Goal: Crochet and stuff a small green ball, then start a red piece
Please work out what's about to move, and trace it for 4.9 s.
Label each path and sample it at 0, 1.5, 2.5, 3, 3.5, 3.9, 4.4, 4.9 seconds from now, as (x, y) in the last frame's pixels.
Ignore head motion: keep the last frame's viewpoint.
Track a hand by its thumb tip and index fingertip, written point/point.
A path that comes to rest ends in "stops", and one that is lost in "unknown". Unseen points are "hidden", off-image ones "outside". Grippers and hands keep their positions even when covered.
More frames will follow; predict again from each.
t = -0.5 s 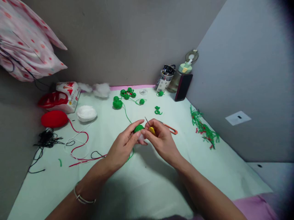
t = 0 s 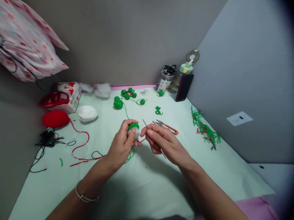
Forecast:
small green crocheted ball: (134, 129) (135, 130) (129, 123) (130, 122) (139, 128) (141, 129) (137, 131) (140, 131)
yellow-handled crochet hook: (154, 139) (155, 154) (155, 150) stops
left hand: (138, 127)/(137, 125) (137, 127)/(141, 128) (129, 122)/(133, 120) (133, 123)/(130, 118) (142, 129)/(139, 123) (141, 129)/(142, 126) (140, 131)/(136, 130) (144, 132)/(138, 130)
right hand: (147, 128)/(142, 137) (138, 138)/(139, 147) (142, 137)/(139, 135) (142, 129)/(142, 138) (143, 127)/(144, 137) (143, 129)/(149, 138) (141, 136)/(143, 143) (146, 134)/(145, 142)

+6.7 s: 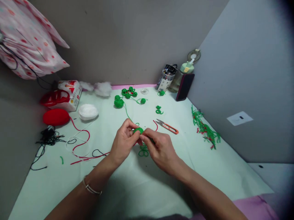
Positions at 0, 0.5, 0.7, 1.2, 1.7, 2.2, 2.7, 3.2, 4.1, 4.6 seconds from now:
small green crocheted ball: (139, 131) (142, 128) (140, 129) (137, 126) (132, 122) (115, 120) (127, 131) (127, 134) (128, 135) (129, 136)
yellow-handled crochet hook: (156, 145) (156, 145) (156, 145) (156, 145) (156, 145) (155, 146) (155, 146) (150, 148) (147, 153) (147, 152)
left hand: (145, 131)/(136, 130) (144, 128)/(139, 128) (145, 129)/(138, 129) (140, 126)/(134, 124) (137, 123)/(135, 116) (116, 119)/(115, 116) (130, 130)/(129, 127) (132, 135)/(129, 131) (132, 135)/(133, 130) (132, 136)/(130, 133)
right hand: (142, 135)/(143, 145) (144, 131)/(149, 139) (144, 131)/(145, 139) (141, 131)/(144, 140) (149, 131)/(144, 128) (161, 139)/(158, 144) (145, 139)/(139, 143) (136, 141)/(133, 147) (136, 144)/(134, 152) (134, 140)/(134, 150)

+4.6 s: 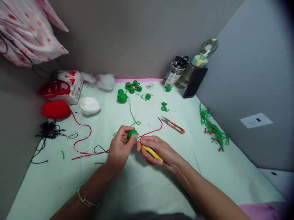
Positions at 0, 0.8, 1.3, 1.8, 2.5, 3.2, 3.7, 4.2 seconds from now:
small green crocheted ball: (133, 134) (135, 137) (133, 132) (134, 135) (134, 138) (140, 138) (139, 139) hidden
yellow-handled crochet hook: (153, 153) (153, 163) (149, 192) (169, 138) stops
tuft of white stuffing: (88, 78) (88, 78) (88, 78) (88, 78) (88, 78) (88, 78) (93, 73) (141, 129)
left hand: (137, 134)/(134, 131) (138, 135)/(138, 136) (134, 131)/(137, 128) (137, 133)/(135, 132) (139, 141)/(137, 138) (116, 86)/(113, 83) (95, 63)/(93, 62) (144, 131)/(141, 129)
right hand: (139, 139)/(139, 151) (140, 143)/(140, 153) (127, 180)/(126, 198) (154, 132)/(150, 123) (135, 161)/(148, 175) (146, 137)/(147, 141) (144, 137)/(143, 141) (147, 134)/(150, 130)

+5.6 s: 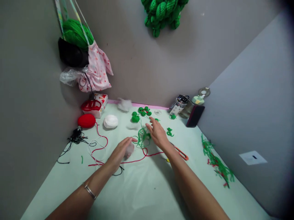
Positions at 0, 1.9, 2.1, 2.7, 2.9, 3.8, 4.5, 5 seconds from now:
small green crocheted ball: hidden (158, 121) (158, 121) (159, 145) (161, 145) (164, 153) (152, 156) (144, 159)
tuft of white stuffing: (129, 150) hidden hidden (143, 159) (143, 159) (143, 159) (140, 159) (144, 153)
small wisp of white stuffing: (132, 126) (129, 118) stops
left hand: (133, 136)/(137, 141) (147, 124)/(145, 120) (150, 120)/(148, 116) (157, 158)/(157, 162) (156, 169)/(155, 174) (152, 147)/(146, 159) (149, 149)/(136, 157) (150, 150)/(145, 161)

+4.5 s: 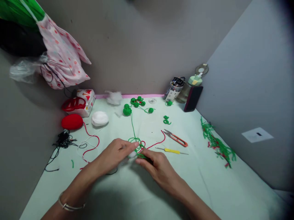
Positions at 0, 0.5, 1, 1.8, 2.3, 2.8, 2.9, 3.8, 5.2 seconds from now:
small green crocheted ball: (147, 150) (138, 154) (139, 149) (144, 137) (146, 141) (149, 140) (149, 140) (144, 141) (140, 145)
tuft of white stuffing: (133, 155) (138, 147) (142, 141) (141, 144) (142, 148) (143, 147) (139, 143) (140, 148) (139, 157)
left hand: (140, 144)/(125, 156) (142, 145)/(138, 158) (135, 138)/(144, 133) (142, 142)/(139, 133) (140, 147)/(138, 136) (147, 149)/(142, 149) (141, 142)/(137, 142) (145, 145)/(145, 135) (144, 145)/(140, 143)
right hand: (134, 160)/(137, 165) (136, 156)/(142, 157) (141, 143)/(141, 155) (147, 142)/(148, 138) (143, 150)/(142, 138) (147, 146)/(146, 139) (147, 144)/(144, 141) (147, 143)/(142, 139) (144, 151)/(141, 148)

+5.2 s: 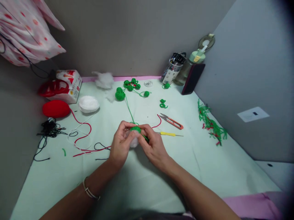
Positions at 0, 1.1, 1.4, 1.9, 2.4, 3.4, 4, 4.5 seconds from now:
tuft of white stuffing: (134, 142) (137, 141) (139, 140) (137, 141) (137, 139) (99, 90) (83, 90) (83, 90)
left hand: (139, 129)/(135, 128) (138, 130)/(138, 129) (141, 130)/(140, 130) (143, 132)/(135, 128) (135, 125)/(139, 127) (98, 104)/(91, 90) (135, 132)/(133, 128) (138, 129)/(135, 126)
right hand: (139, 136)/(136, 133) (142, 135)/(141, 135) (141, 134)/(145, 137) (141, 136)/(137, 133) (142, 133)/(142, 134) (146, 127)/(141, 126) (137, 133)/(140, 141) (138, 131)/(141, 138)

